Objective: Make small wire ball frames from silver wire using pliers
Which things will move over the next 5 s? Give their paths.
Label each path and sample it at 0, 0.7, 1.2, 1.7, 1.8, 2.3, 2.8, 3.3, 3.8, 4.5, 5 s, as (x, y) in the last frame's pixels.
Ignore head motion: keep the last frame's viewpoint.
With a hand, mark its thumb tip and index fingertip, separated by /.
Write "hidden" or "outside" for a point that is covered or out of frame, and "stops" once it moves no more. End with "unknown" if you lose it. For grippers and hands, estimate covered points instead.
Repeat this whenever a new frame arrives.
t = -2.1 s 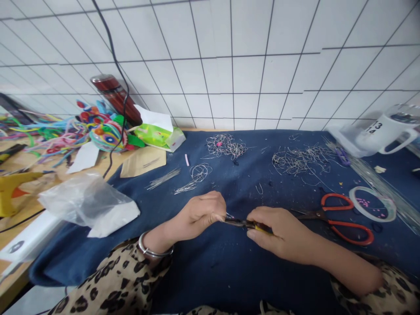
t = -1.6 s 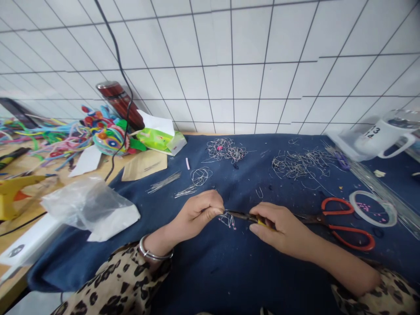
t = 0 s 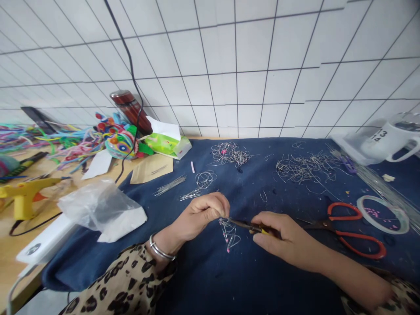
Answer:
yellow-handled pliers: (253, 227) (259, 214) (254, 209) (256, 208) (256, 209) (253, 213) (279, 198) (285, 204) (284, 203) (259, 216) (252, 217)
beaded wire ball frame: (228, 234) (229, 218) (235, 220) (241, 218) (240, 219) (237, 226) (232, 221) (231, 218) (232, 217) (238, 223) (237, 225)
small U-shaped silver wire: (264, 197) (264, 197) (264, 197) (264, 197) (264, 197) (264, 197) (264, 197) (264, 197) (271, 198) (240, 203) (232, 206)
left hand: (219, 212)/(223, 218) (223, 200)/(223, 207) (228, 203)/(228, 208) (232, 207)/(233, 202) (232, 207)/(234, 202) (236, 217)/(243, 217) (230, 210)/(234, 209) (229, 209)/(233, 208) (231, 210)/(234, 208) (234, 217)/(238, 220) (234, 216)/(241, 218)
right hand: (254, 236)/(253, 237) (255, 226)/(253, 222) (247, 225)/(246, 212) (250, 223)/(249, 213) (250, 223)/(248, 214) (247, 229)/(245, 219) (281, 205)/(279, 198) (287, 211)/(289, 204) (288, 209)/(290, 205) (260, 225)/(255, 223) (251, 224)/(249, 229)

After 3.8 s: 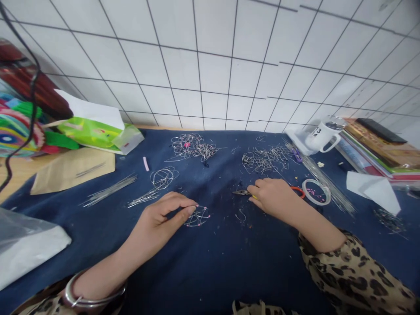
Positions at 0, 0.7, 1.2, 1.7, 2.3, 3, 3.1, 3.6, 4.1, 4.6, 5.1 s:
yellow-handled pliers: (249, 193) (225, 210) (218, 213) (227, 209) (229, 211) (228, 207) (228, 207) (226, 211) (224, 214) (225, 208) (226, 202)
beaded wire ball frame: (196, 216) (203, 222) (201, 224) (198, 225) (199, 229) (200, 228) (200, 227) (197, 231) (196, 235) (200, 226) (197, 225)
small U-shaped silver wire: (236, 191) (203, 201) (193, 206) (197, 207) (199, 210) (199, 205) (199, 204) (199, 207) (200, 208) (203, 200) (204, 190)
left hand: (194, 209)/(198, 207) (198, 217)/(203, 219) (198, 215)/(205, 217) (196, 218)/(204, 219) (198, 220)/(206, 221) (197, 218)/(205, 219) (197, 217)/(205, 216) (196, 219)/(202, 221) (198, 219)/(202, 224) (195, 215)/(201, 214) (195, 214)/(198, 216)
right hand: (253, 198)/(254, 195) (226, 220)/(221, 218) (217, 221)/(215, 225) (227, 219)/(224, 211) (228, 220)/(225, 209) (227, 215)/(227, 207) (228, 215)/(226, 206) (225, 223)/(223, 211) (222, 222)/(219, 217) (222, 215)/(220, 209) (221, 211)/(218, 211)

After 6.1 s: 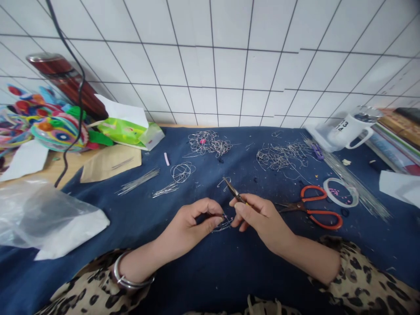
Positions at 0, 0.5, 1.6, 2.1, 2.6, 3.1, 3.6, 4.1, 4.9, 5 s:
beaded wire ball frame: (222, 224) (223, 223) (226, 211) (228, 208) (228, 209) (223, 207) (227, 213) stops
left hand: (221, 219)/(222, 217) (219, 220)/(222, 217) (216, 219)/(226, 219) (215, 214)/(225, 212) (216, 217)/(226, 214) (214, 214)/(223, 212) (217, 220)/(223, 217) (220, 218)/(224, 217) (224, 221)/(228, 221) (223, 220)/(228, 220)

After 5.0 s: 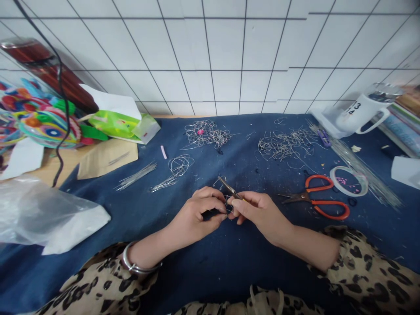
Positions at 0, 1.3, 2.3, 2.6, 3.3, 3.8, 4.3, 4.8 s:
yellow-handled pliers: (236, 195) (245, 201) (243, 201) (242, 200) (243, 200) (240, 195) (235, 180) (236, 178)
beaded wire ball frame: (228, 206) (219, 200) (217, 204) (217, 206) (217, 205) (212, 200) (205, 189) (209, 190)
small U-shaped silver wire: (219, 180) (219, 191) (215, 193) (214, 193) (217, 193) (212, 188) (208, 176) (212, 174)
left hand: (223, 214)/(229, 214) (212, 201)/(215, 205) (211, 198)/(212, 203) (211, 199)/(212, 203) (211, 198)/(212, 203) (208, 195)/(213, 198) (203, 180)/(206, 186) (208, 177)/(210, 183)
right hand: (233, 200)/(228, 204) (242, 209)/(237, 202) (243, 205)/(241, 196) (243, 205)/(241, 196) (244, 204)/(242, 195) (239, 200)/(237, 192) (236, 185)/(234, 178) (234, 181)/(233, 175)

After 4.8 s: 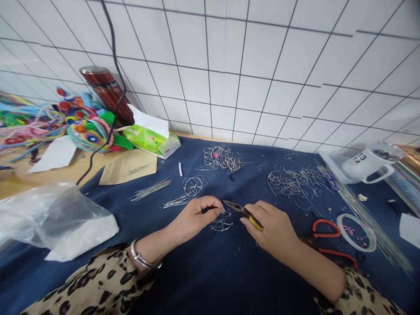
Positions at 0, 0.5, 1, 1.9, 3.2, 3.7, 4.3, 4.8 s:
small U-shaped silver wire: (225, 206) (224, 208) (223, 209) (222, 211) (222, 216) (222, 215) (219, 210) (219, 209)
left hand: (222, 209)/(223, 215) (221, 212)/(223, 218) (221, 214)/(222, 219) (219, 211)/(218, 217) (221, 217)/(220, 224) stops
right hand: (246, 217)/(245, 210) (244, 221)/(242, 212) (245, 223)/(243, 210) (246, 224)/(242, 211) (246, 227)/(242, 215) (247, 226)/(243, 211) (251, 226)/(243, 211) (246, 226)/(243, 212)

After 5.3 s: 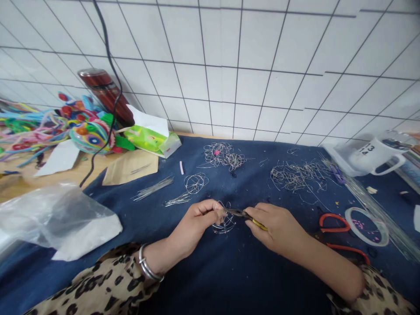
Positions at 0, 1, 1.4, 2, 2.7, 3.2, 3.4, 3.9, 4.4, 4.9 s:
small U-shaped silver wire: (223, 207) (219, 205) (219, 205) (216, 204) (216, 203) (228, 204) (227, 205) (223, 202) (221, 203) (219, 203)
right hand: (250, 221)/(245, 216) (249, 223)/(245, 206) (250, 222)/(245, 206) (254, 221)/(244, 207) (247, 220)/(242, 208) (249, 221)/(243, 221) (248, 222)/(244, 220) (248, 221)/(244, 208) stops

